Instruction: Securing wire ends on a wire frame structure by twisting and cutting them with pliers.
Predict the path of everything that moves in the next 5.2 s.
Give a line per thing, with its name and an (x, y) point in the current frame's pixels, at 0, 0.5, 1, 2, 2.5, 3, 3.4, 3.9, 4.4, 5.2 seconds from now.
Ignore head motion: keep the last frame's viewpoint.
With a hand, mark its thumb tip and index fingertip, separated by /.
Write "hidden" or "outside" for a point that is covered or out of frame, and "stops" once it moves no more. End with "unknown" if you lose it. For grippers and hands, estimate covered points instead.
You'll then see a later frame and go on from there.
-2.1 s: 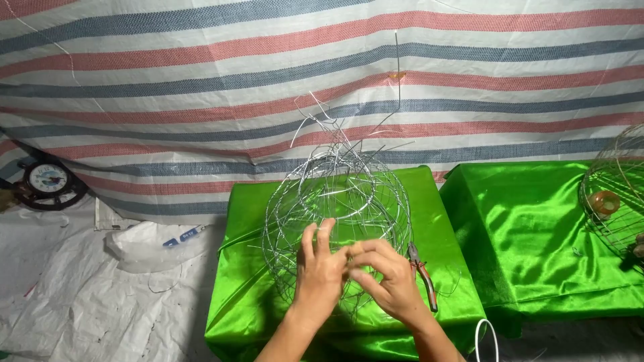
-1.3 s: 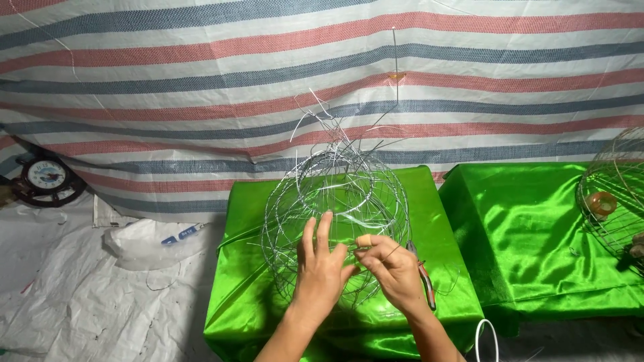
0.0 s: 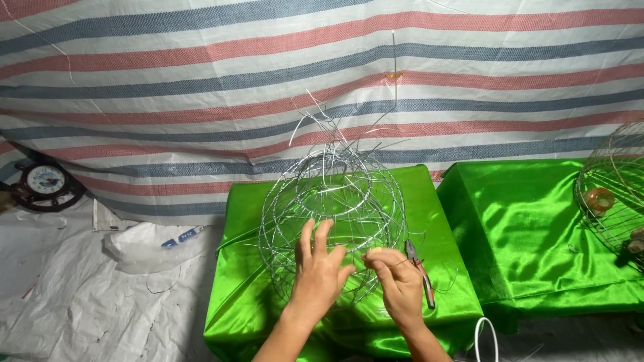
left hand: (357, 267)/(345, 263) (346, 260)/(342, 262) (333, 264)/(344, 255) (356, 244)/(336, 240) (359, 250)/(344, 251) (355, 241)/(345, 248) (348, 246)/(346, 248) (349, 249)/(343, 245) (328, 179)/(319, 187) (284, 170)/(287, 157)
right hand: (374, 262)/(366, 258) (362, 254)/(354, 251) (347, 269)/(341, 261) (348, 238)/(341, 234) (346, 233)/(341, 224) (338, 239)/(338, 237) (380, 252)/(363, 246) (352, 237)/(350, 230) (345, 235)/(338, 237) (356, 262)/(316, 256)

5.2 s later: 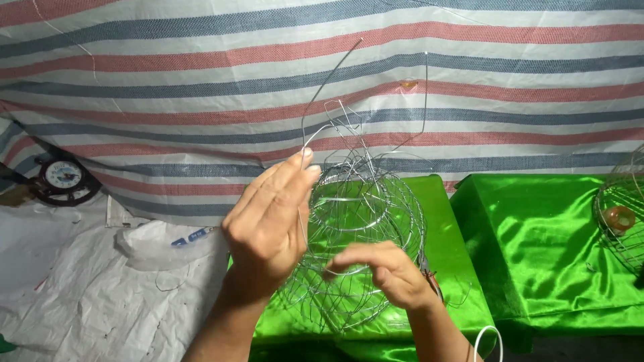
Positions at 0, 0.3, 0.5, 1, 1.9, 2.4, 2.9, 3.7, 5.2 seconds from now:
silver wire cage frame: (350, 241) (351, 247) (355, 256) (357, 261) (350, 266) (351, 254) (350, 246) (347, 245) (349, 251)
left hand: (310, 181)/(314, 168) (271, 202)/(301, 174) (221, 195)/(253, 186) (251, 153)/(279, 146) (271, 170)/(282, 170) (348, 282)/(338, 270) (342, 280)/(343, 267) (350, 270)/(340, 277) (342, 283)/(356, 279)
right hand: (375, 275)/(333, 266) (368, 261)/(348, 269) (327, 271)/(309, 275) (356, 251)/(330, 229) (342, 251)/(323, 251) (342, 247)/(333, 225) (354, 280)/(358, 272) (345, 258)/(349, 251) (396, 237)/(386, 226)

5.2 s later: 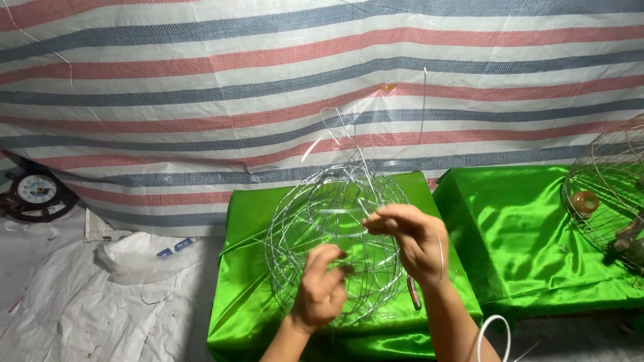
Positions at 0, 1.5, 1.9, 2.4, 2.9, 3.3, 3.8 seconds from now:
left hand: (337, 274)/(350, 270) (332, 254)/(334, 265) (328, 258)/(332, 263) (319, 273)/(322, 278) (321, 283)/(325, 285) (326, 344)/(327, 350) (291, 294)/(292, 278)
right hand: (387, 223)/(377, 214) (356, 213)/(350, 202) (353, 210)/(350, 205) (345, 215)/(356, 191) (328, 266)/(341, 258) (345, 251)/(352, 260) (343, 255)/(351, 262)

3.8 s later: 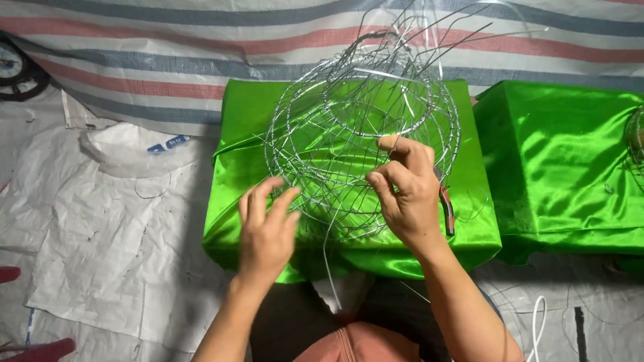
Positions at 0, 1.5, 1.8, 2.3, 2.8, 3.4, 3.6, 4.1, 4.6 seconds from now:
silver wire cage frame: (363, 143) (359, 138) (355, 137) (352, 136) (349, 142) (349, 145) (349, 145) (353, 140) (358, 143)
left hand: (294, 210)/(298, 191) (357, 224)/(351, 212) (315, 240)/(333, 228) (303, 274)/(324, 276) (302, 296)/(327, 289) (280, 303)/(309, 296) (266, 299)/(297, 298) (279, 270)/(309, 286) (217, 233)/(274, 251)
right hand: (370, 170)/(376, 180) (367, 166)/(369, 171) (370, 165)/(372, 168) (372, 154)/(376, 168) (366, 149)/(378, 155) (362, 155)/(371, 137) (363, 152)/(373, 146) (359, 146)/(368, 143) (365, 143)/(373, 154)

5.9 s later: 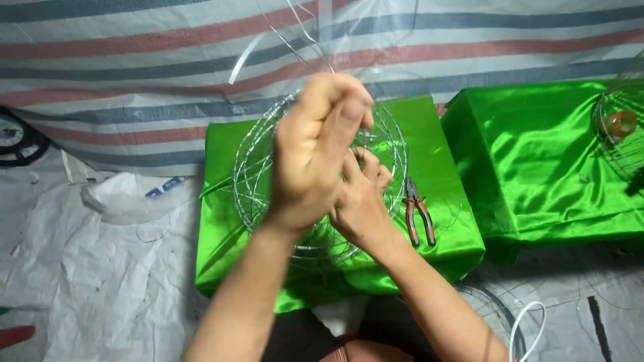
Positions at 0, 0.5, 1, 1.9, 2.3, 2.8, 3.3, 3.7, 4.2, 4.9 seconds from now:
silver wire cage frame: (322, 174) (335, 172) (334, 174) (330, 170) (331, 173) (332, 172) (335, 170) (335, 168) (334, 171) (334, 174)
red and black pliers: (416, 207) (416, 207) (414, 206) (412, 204) (442, 233) (344, 242) (346, 230) (345, 228) (351, 235) (380, 179)
left hand: (355, 103)/(371, 107) (324, 186)/(324, 168) (318, 181)/(323, 180) (314, 176)/(323, 180) (327, 186)/(324, 177) (323, 195)/(332, 178) (319, 199)/(337, 177) (316, 199)/(337, 180) (318, 198)/(337, 174) (325, 173)/(331, 167)
right hand: (329, 189)/(327, 182) (350, 194)/(340, 185) (359, 181)/(339, 174) (406, 225)/(417, 225) (431, 263)/(428, 245) (360, 310)/(327, 260) (370, 296)/(332, 245) (358, 279)/(328, 237) (361, 302)/(321, 252) (418, 197)/(375, 161)

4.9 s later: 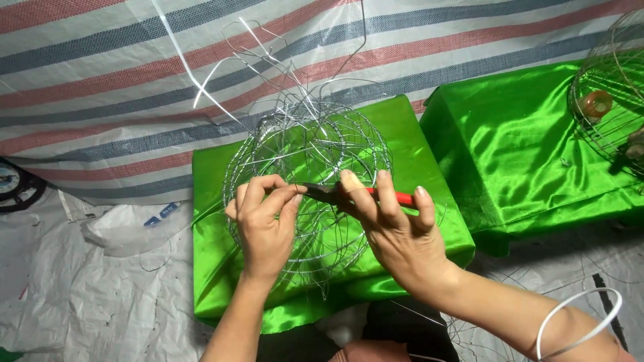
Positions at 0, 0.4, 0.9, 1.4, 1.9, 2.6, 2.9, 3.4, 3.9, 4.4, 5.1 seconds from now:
silver wire cage frame: (308, 194) (308, 194) (307, 191) (307, 193) (309, 187) (303, 187) (305, 188) (308, 189) (309, 182) (310, 177) (311, 182)
red and black pliers: (347, 197) (344, 190) (341, 184) (344, 262) (315, 248) (331, 270) (396, 248) (406, 223) (399, 239) stops
left hand: (299, 194)/(303, 187) (299, 193)/(305, 189) (292, 180)/(295, 177) (287, 196)/(288, 171) (299, 189)/(293, 170) (287, 195)/(276, 165) (309, 201)/(290, 194) (295, 211)/(286, 196) (321, 239)/(290, 230) (306, 236)/(284, 220) (305, 287)/(302, 279)
right hand: (390, 208)/(343, 178) (378, 191)/(321, 177) (366, 187)/(349, 172) (365, 318)/(334, 290) (323, 302)/(315, 277) (341, 320)/(327, 300) (387, 276)/(381, 258) (401, 243)/(411, 226) (343, 241)/(339, 232) (320, 230)/(327, 217) (346, 277)/(340, 268)

